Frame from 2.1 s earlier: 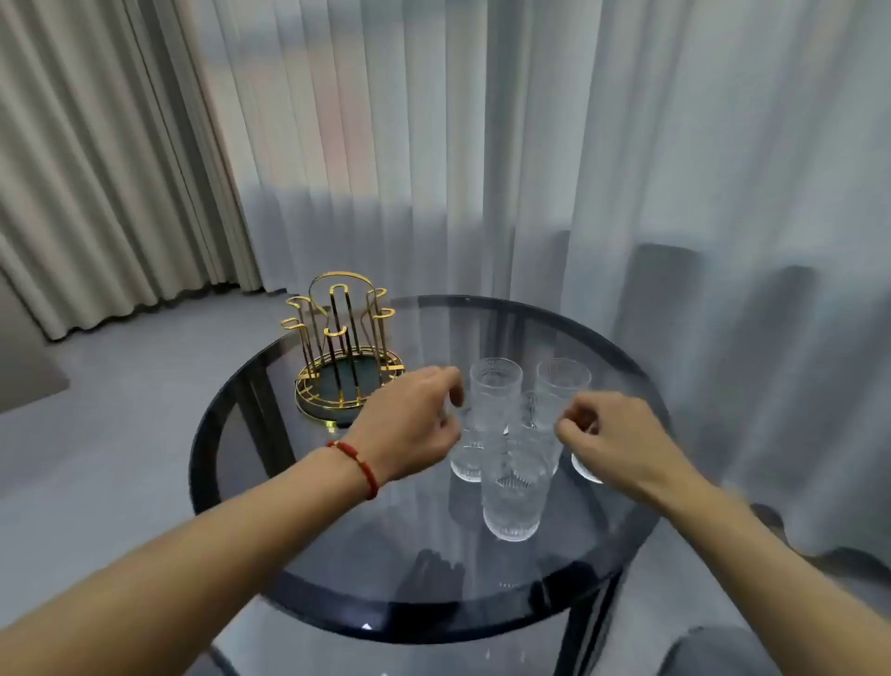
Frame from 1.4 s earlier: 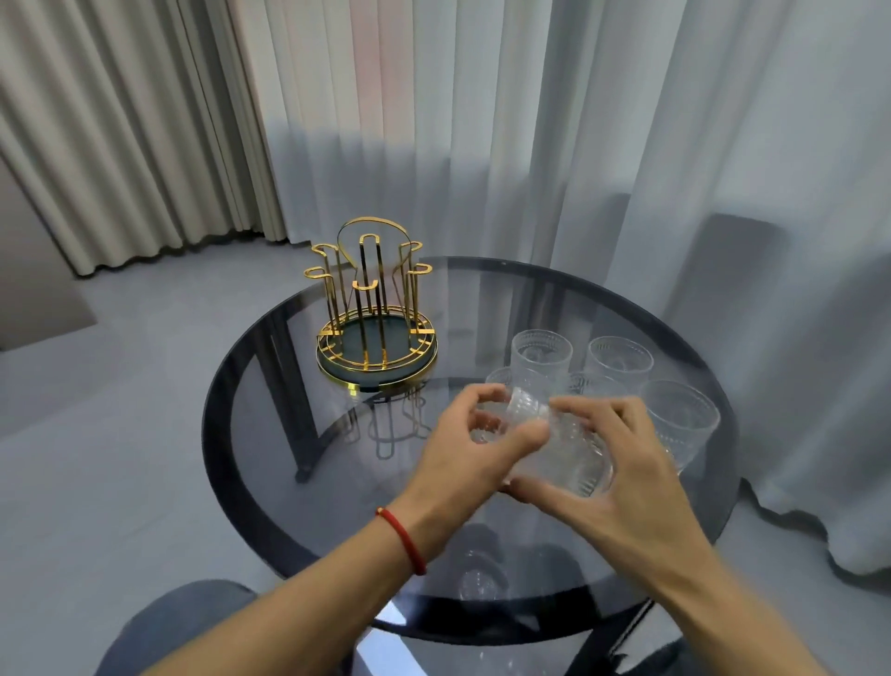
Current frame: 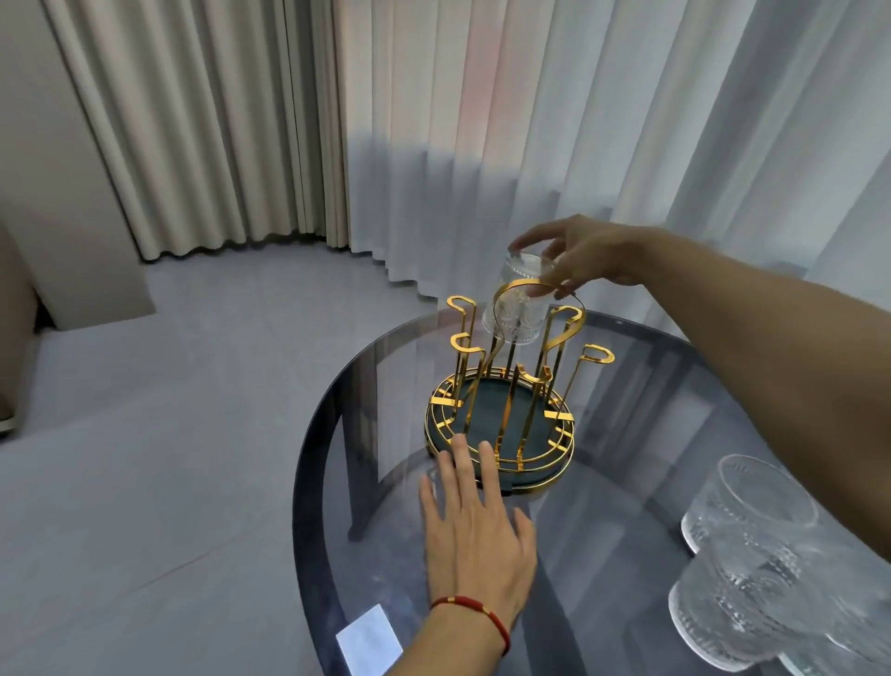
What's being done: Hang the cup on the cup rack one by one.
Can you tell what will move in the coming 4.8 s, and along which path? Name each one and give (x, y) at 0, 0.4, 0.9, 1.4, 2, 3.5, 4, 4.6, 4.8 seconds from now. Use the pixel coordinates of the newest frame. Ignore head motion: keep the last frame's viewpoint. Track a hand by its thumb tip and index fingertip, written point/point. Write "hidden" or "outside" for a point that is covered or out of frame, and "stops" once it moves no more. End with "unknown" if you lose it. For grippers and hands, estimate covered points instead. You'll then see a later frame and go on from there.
clear ribbed glass cup: (519, 297) (508, 324) (516, 327) stops
clear ribbed glass cup: (738, 599) (738, 599) (738, 599) (738, 599) (751, 601) (470, 263) (457, 314) (459, 338) (462, 337)
left hand: (520, 501)/(481, 438) (520, 503)/(482, 440) (519, 502)/(479, 439) (645, 578)/(607, 499) (827, 652)/(711, 509) (499, 492)/(491, 441) (509, 502)/(491, 441) (505, 498)/(493, 444) (533, 496)/(542, 455)
right hand: (532, 294)/(510, 252) (527, 321)/(493, 287) (571, 282)/(552, 272) (781, 589)/(794, 560) (755, 649)/(769, 539) (467, 214)/(486, 192) (443, 289)/(451, 252) (454, 314)/(463, 277) (526, 314)/(527, 290)

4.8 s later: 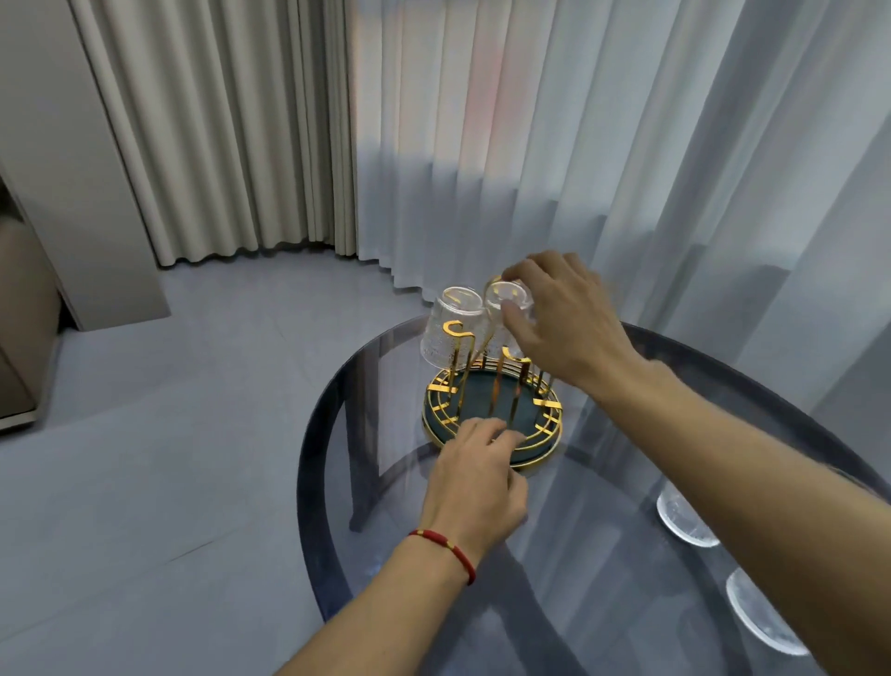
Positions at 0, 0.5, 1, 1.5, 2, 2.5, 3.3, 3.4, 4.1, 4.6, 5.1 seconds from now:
clear ribbed glass cup: (688, 514) (688, 514) (698, 477) (635, 478) (683, 335) (583, 279) (549, 335) stops
clear ribbed glass cup: (766, 613) (766, 613) (766, 613) (766, 613) (766, 613) (766, 613) (766, 613) (766, 613) (766, 613) (766, 613) (645, 530)
left hand: (512, 466)/(522, 430) (605, 526)/(622, 479) (662, 515)/(644, 456) (625, 480)/(588, 431) (533, 481)/(530, 443) (521, 476)/(517, 448) (525, 477)/(516, 462) (526, 477)/(517, 463) (614, 507)/(604, 459) (661, 530)/(662, 484) (740, 591)/(691, 489)
right hand: (505, 300)/(508, 281) (690, 496)/(724, 455) (675, 496)/(691, 420) (643, 483)/(659, 397) (713, 316)/(739, 292) (584, 263)/(616, 247) (555, 337)/(543, 296) (554, 338)/(543, 296) (729, 545)/(724, 501) (772, 575)/(827, 535) (659, 620)/(645, 481)

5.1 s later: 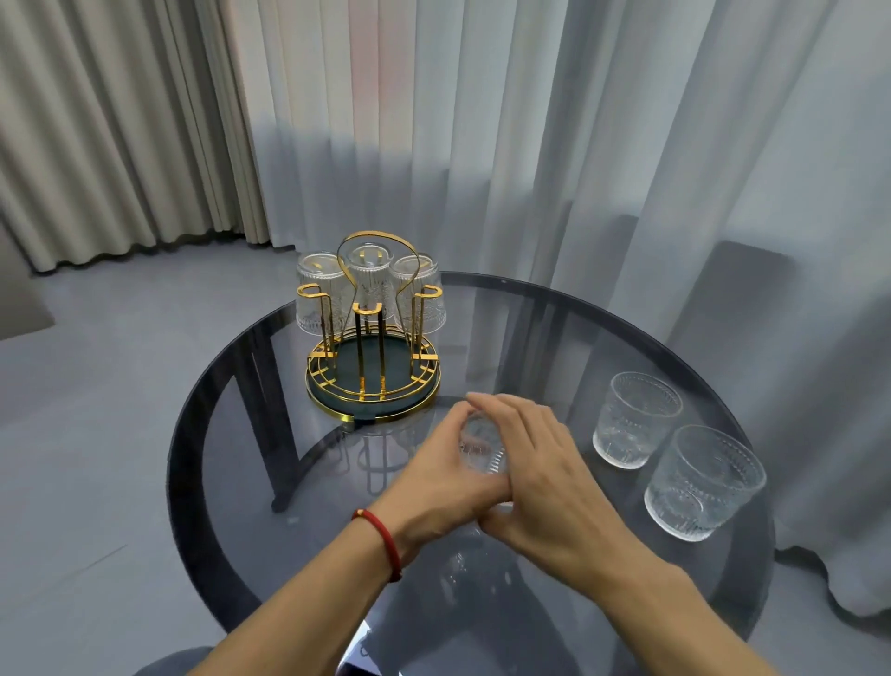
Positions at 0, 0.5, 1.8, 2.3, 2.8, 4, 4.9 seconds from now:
clear ribbed glass cup: (483, 446) (412, 382) (313, 329) (320, 325) stops
clear ribbed glass cup: (700, 482) (700, 482) (700, 482) (700, 482) (700, 482) (484, 421) (418, 294)
left hand: (537, 475)/(509, 403) (377, 353)/(402, 358) (381, 441)/(380, 385) (411, 403)/(409, 392) (497, 450)/(503, 429) (469, 395)/(462, 380) (405, 453)/(397, 387)
right hand: (484, 513)/(469, 402) (434, 369)/(445, 341) (285, 298)/(324, 277) (394, 338)/(400, 320) (619, 455)/(648, 413) (468, 447)/(501, 367) (403, 287)/(437, 236)

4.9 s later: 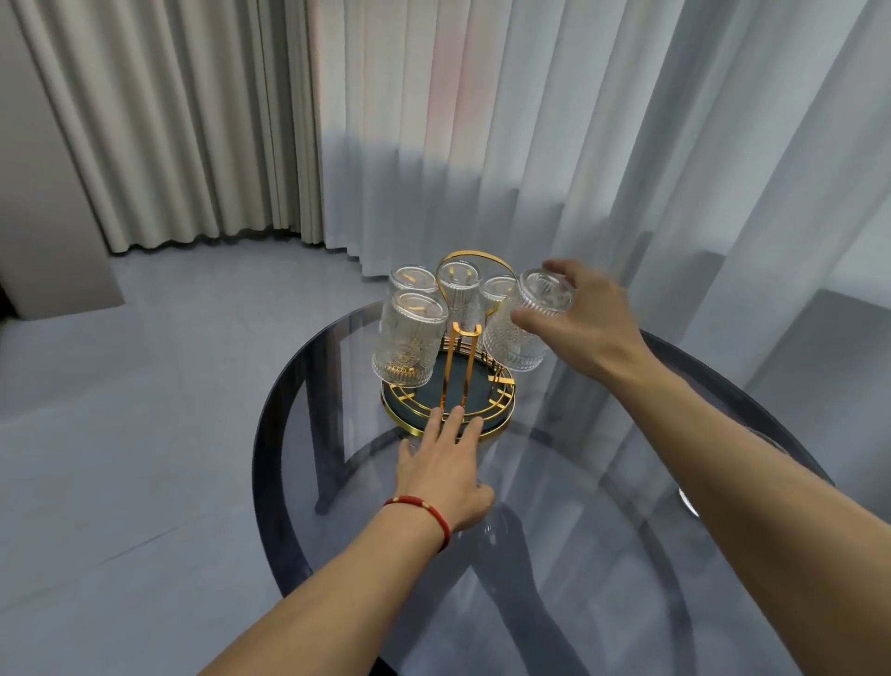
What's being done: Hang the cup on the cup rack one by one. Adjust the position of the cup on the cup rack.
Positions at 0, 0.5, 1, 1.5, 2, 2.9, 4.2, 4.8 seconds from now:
clear ribbed glass cup: (526, 321) (514, 350) (521, 356) (521, 356) (521, 356) (521, 356) (521, 356) (528, 349)
clear ribbed glass cup: (692, 499) (692, 499) (712, 482) (732, 466) (580, 456) (474, 328) (462, 363) (462, 363)
left hand: (483, 480)/(477, 410) (482, 480)/(477, 410) (550, 467)/(551, 408) (607, 486)/(604, 436) (578, 416)/(551, 414) (496, 492)/(492, 464) (509, 469)/(505, 436) (505, 469)/(498, 434)
right hand: (511, 311)/(545, 262) (489, 344)/(530, 298) (683, 462)/(709, 416) (696, 450)/(784, 420) (572, 472)/(604, 388) (449, 315)/(489, 262) (528, 368)/(514, 314) (542, 357)/(527, 309)

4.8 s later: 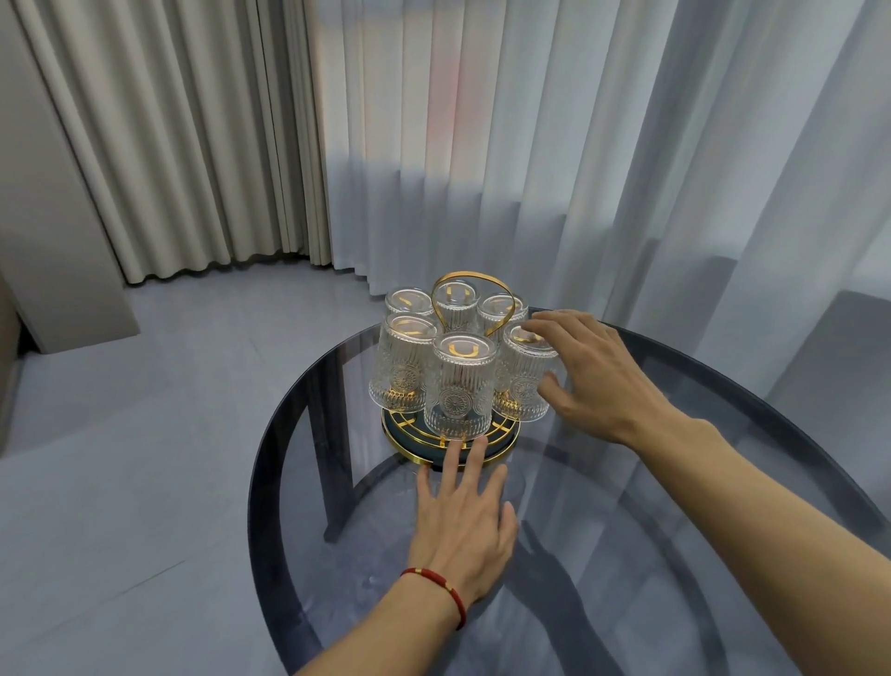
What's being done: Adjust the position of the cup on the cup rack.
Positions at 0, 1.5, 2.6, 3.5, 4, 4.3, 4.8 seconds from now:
clear ribbed glass cup: (526, 371) (502, 353) stops
right hand: (541, 378)/(523, 328) (529, 257)/(497, 306) (529, 262)/(502, 299) (456, 234)/(445, 291) (450, 234)/(447, 293) (449, 231)/(451, 276) (434, 230)/(445, 279)

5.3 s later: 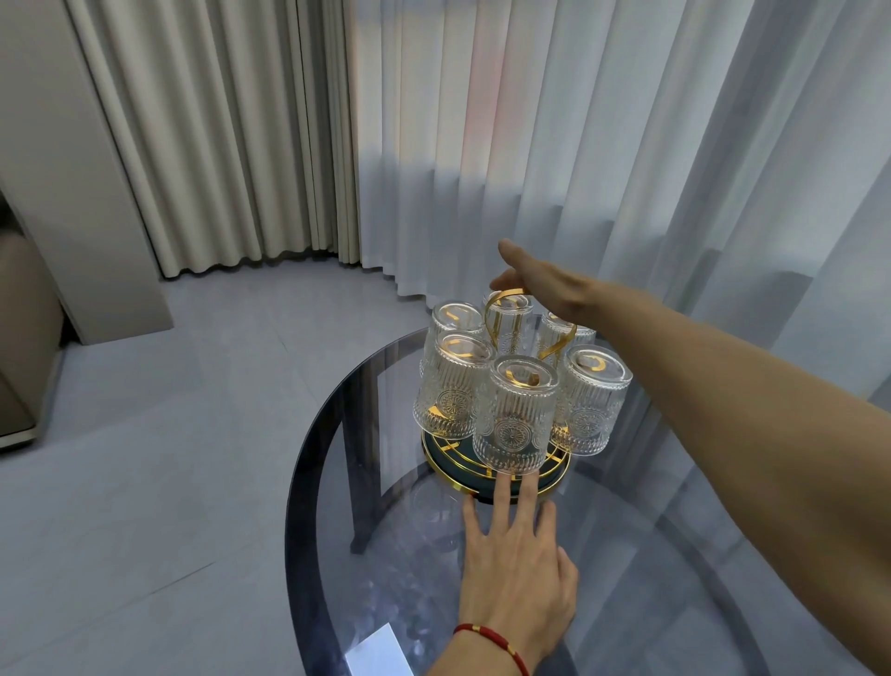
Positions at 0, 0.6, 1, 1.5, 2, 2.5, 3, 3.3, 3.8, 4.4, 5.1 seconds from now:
left hand: (565, 545)/(549, 495) (562, 567)/(544, 525) (562, 549)/(547, 501) (563, 545)/(547, 498) (560, 553)/(544, 514) (558, 544)/(540, 496) stops
right hand: (502, 241)/(492, 285) (457, 271)/(460, 315) (435, 275)/(448, 306) (479, 304)/(461, 312) (494, 314)/(486, 311) (445, 367)/(487, 373) (426, 372)/(466, 340) (430, 379)/(466, 337) (437, 382)/(469, 333) (492, 413)/(510, 350) (501, 432)/(511, 360)

